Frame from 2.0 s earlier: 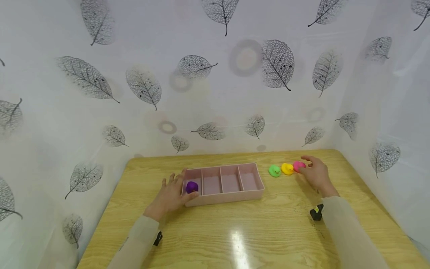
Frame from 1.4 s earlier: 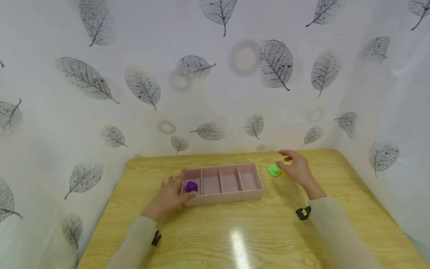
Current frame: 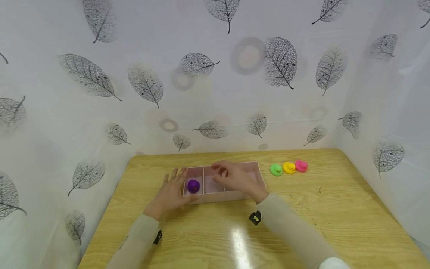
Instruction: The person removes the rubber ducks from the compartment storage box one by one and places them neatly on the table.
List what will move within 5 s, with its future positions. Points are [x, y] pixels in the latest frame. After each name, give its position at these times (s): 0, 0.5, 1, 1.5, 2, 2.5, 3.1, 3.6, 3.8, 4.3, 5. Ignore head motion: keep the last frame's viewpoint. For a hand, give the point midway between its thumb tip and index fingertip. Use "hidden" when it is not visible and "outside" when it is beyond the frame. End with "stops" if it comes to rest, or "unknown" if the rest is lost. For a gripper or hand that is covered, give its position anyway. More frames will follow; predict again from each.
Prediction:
purple rubber duck: [193, 186] [193, 186] [193, 186] [193, 186] [193, 186] [193, 186] [193, 185] [193, 185] [193, 185] [196, 179] [209, 170]
right hand: [211, 173] [201, 178] [196, 182] [194, 183] [193, 188] [193, 188] [193, 188] [192, 187] [193, 187] [195, 181] [204, 173]

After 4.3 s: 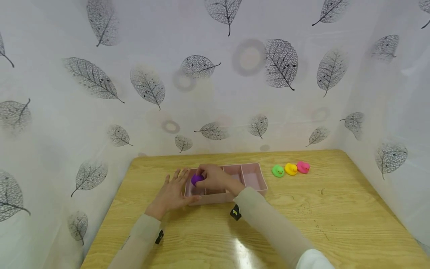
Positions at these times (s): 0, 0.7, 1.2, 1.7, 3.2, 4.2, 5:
purple rubber duck: [197, 180] [210, 171] [219, 166] [230, 163] [259, 159] [287, 157] [311, 157]
right hand: [196, 182] [205, 174] [216, 169] [227, 165] [257, 159] [287, 157] [312, 157]

